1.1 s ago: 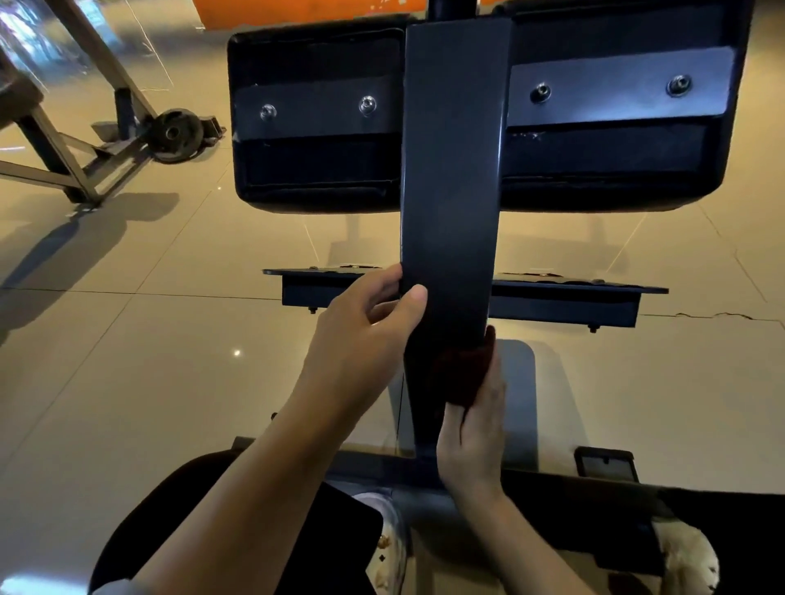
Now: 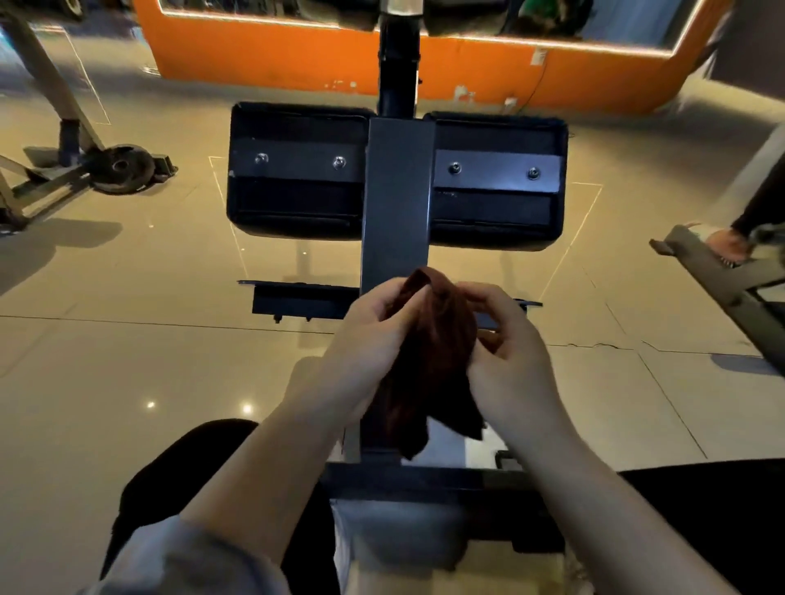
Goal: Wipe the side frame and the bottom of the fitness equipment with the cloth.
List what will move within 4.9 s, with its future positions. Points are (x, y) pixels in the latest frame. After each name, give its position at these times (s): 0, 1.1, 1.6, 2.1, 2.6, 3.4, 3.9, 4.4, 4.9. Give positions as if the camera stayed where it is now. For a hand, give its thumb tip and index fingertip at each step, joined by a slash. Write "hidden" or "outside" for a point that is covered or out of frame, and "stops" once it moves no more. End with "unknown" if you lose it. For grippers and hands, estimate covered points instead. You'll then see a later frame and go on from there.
dark red cloth: (430, 362) (521, 368) (542, 384) (492, 353) (529, 406) (501, 333) (495, 359) outside hidden
left hand: (437, 293)/(454, 294) (467, 315)/(482, 318) (466, 291)/(478, 283) (453, 275)/(461, 272) (443, 281)/(447, 291) (499, 337)/(499, 339) (478, 353)/(486, 341) outside unknown
right hand: (434, 314)/(434, 285) (520, 311)/(525, 329) (544, 358)/(558, 353) (565, 318)/(562, 325) (559, 334)/(566, 349) (490, 339)/(504, 328) (515, 389)/(511, 382) (543, 27)/outside outside

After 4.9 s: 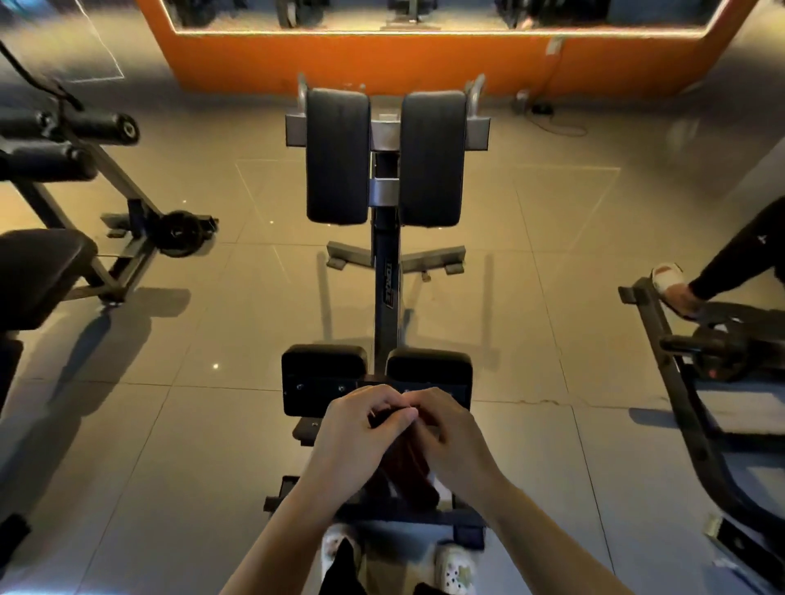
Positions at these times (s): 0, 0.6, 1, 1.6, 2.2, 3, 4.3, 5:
dark red cloth: (407, 466) (269, 447) outside outside (89, 136) (187, 43) (347, 25) (416, 46)
left hand: (413, 409)/(415, 413) (243, 395)/(239, 401) outside outside (89, 107)/(85, 110) (176, 35)/(173, 33) outside (390, 3)/(390, 1)
right hand: (410, 415)/(394, 406) (290, 423)/(281, 420) outside outside (97, 119)/(98, 114) (194, 28)/(189, 28) (360, 23)/(358, 21) (421, 48)/(421, 43)

